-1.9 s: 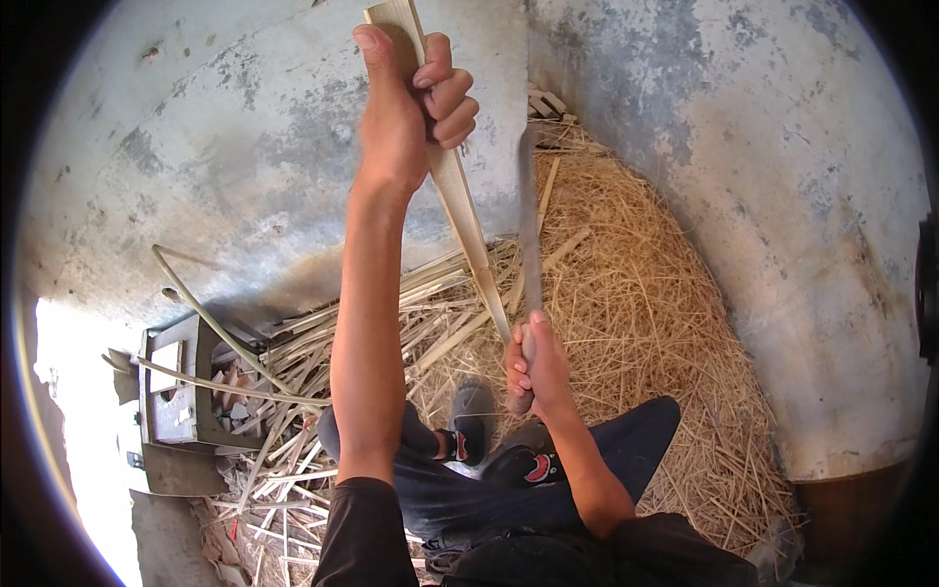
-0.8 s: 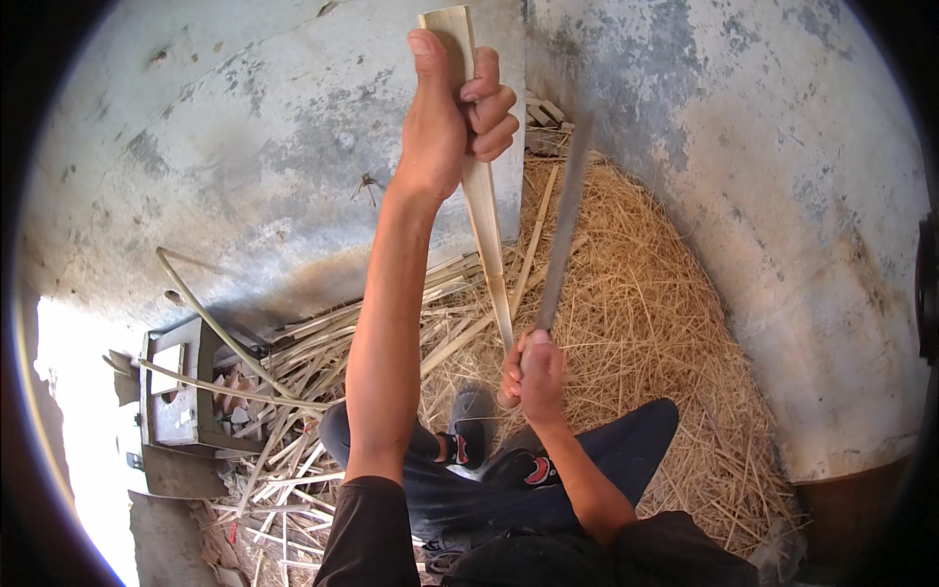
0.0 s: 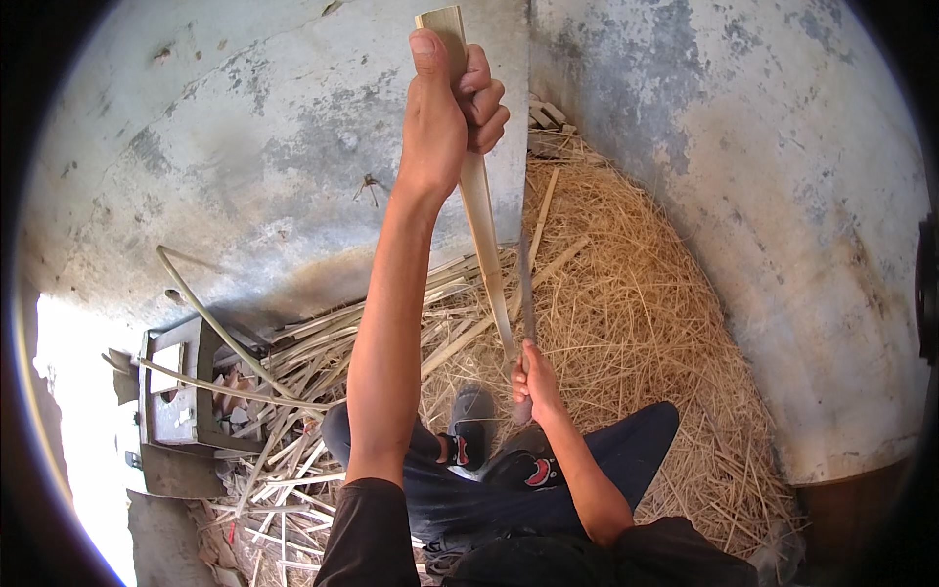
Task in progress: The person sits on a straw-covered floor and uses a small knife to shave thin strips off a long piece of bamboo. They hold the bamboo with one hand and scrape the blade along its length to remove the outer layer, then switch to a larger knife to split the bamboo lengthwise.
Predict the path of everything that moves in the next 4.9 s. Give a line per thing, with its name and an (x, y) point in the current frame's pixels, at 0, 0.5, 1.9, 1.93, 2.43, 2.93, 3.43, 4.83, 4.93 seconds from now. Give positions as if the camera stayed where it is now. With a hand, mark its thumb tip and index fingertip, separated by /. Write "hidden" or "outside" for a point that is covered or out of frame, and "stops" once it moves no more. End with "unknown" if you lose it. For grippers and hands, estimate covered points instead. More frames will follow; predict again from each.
long bamboo slat: (477, 203) (489, 203) (494, 218) (493, 217) (486, 210) (474, 195) (501, 195) (485, 213) (487, 212)
long steel knife: (527, 311) (515, 298) (509, 284) (509, 288) (501, 277) (500, 308) (504, 281) (545, 294) (571, 281)
left hand: (401, 34)/(458, 97) (431, 25)/(477, 93) (465, 27)/(506, 99) (462, 27)/(503, 99) (442, 24)/(480, 90) (403, 29)/(449, 87) (446, 20)/(484, 84) (376, 46)/(440, 114) (380, 46)/(443, 115)
right hand: (529, 341)/(523, 363) (508, 342)/(503, 358) (498, 333)/(499, 353) (498, 336)/(500, 357) (492, 328)/(498, 347) (492, 350)/(499, 362) (495, 341)/(499, 354) (553, 347)/(533, 369) (563, 343)/(539, 364)

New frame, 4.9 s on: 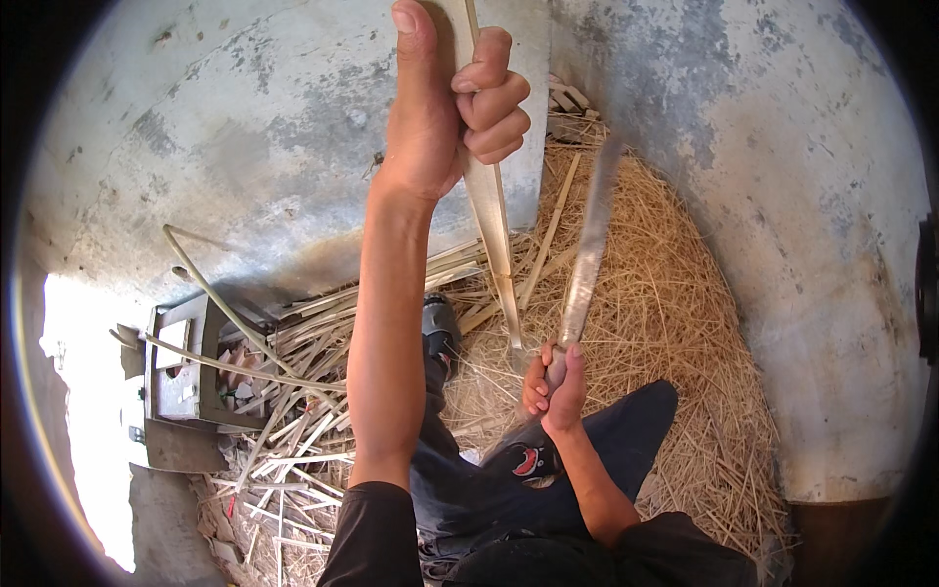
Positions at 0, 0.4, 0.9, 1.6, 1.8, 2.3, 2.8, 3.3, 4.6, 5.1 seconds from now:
long bamboo slat: (487, 203) (474, 201) (471, 199) (481, 199) (474, 197) (475, 198) (489, 196) (472, 194) (486, 198) (462, 197)
long steel knife: (584, 276) (555, 275) (554, 279) (556, 255) (517, 301) (511, 307) (548, 362) (546, 364) (517, 281) (544, 280)
left hand: (365, 16)/(441, 92) (343, 30)/(419, 95) (343, 26)/(423, 96) (376, 13)/(450, 88) (376, 8)/(447, 85) (394, 1)/(449, 72) (517, 155)/(504, 120) (505, 204)/(500, 231) (527, 240)/(514, 265) (479, 216)/(499, 238)
right hand: (570, 341)/(544, 361) (559, 328)/(534, 351) (558, 333)/(536, 354) (536, 332)/(519, 354) (519, 334)/(509, 357) (507, 345)/(503, 364) (532, 389)/(534, 404) (531, 401)/(536, 409) (502, 333)/(509, 342) (521, 334)/(529, 347)

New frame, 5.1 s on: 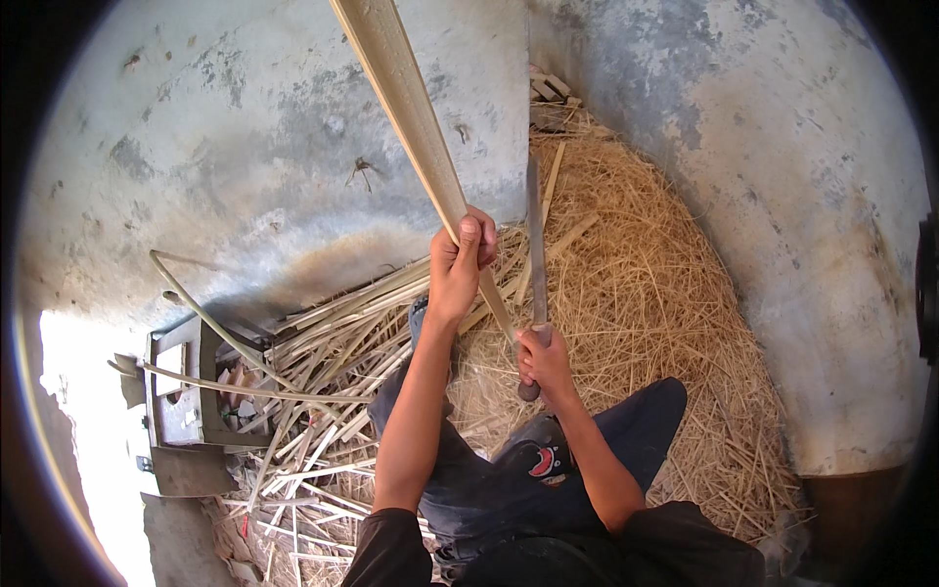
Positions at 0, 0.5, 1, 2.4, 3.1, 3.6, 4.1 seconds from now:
long bamboo slat: (448, 198) (434, 199) (466, 202) (462, 201) (451, 211) (449, 210) (437, 212)
long steel knife: (538, 276) (513, 272) (509, 275) (517, 273) (547, 273) (514, 284) (509, 311)
left hand: (467, 217)/(490, 237) (425, 212)/(457, 252) (456, 216)/(479, 255) (457, 216)/(483, 253) (394, 86)/(444, 127) (393, 85)/(433, 134) (373, 89)/(419, 134)
right hand: (519, 332)/(528, 345) (499, 336)/(507, 345) (494, 335)/(504, 343) (524, 316)/(507, 342) (551, 317)/(535, 340) (526, 329)/(516, 354) (511, 342)/(507, 366)

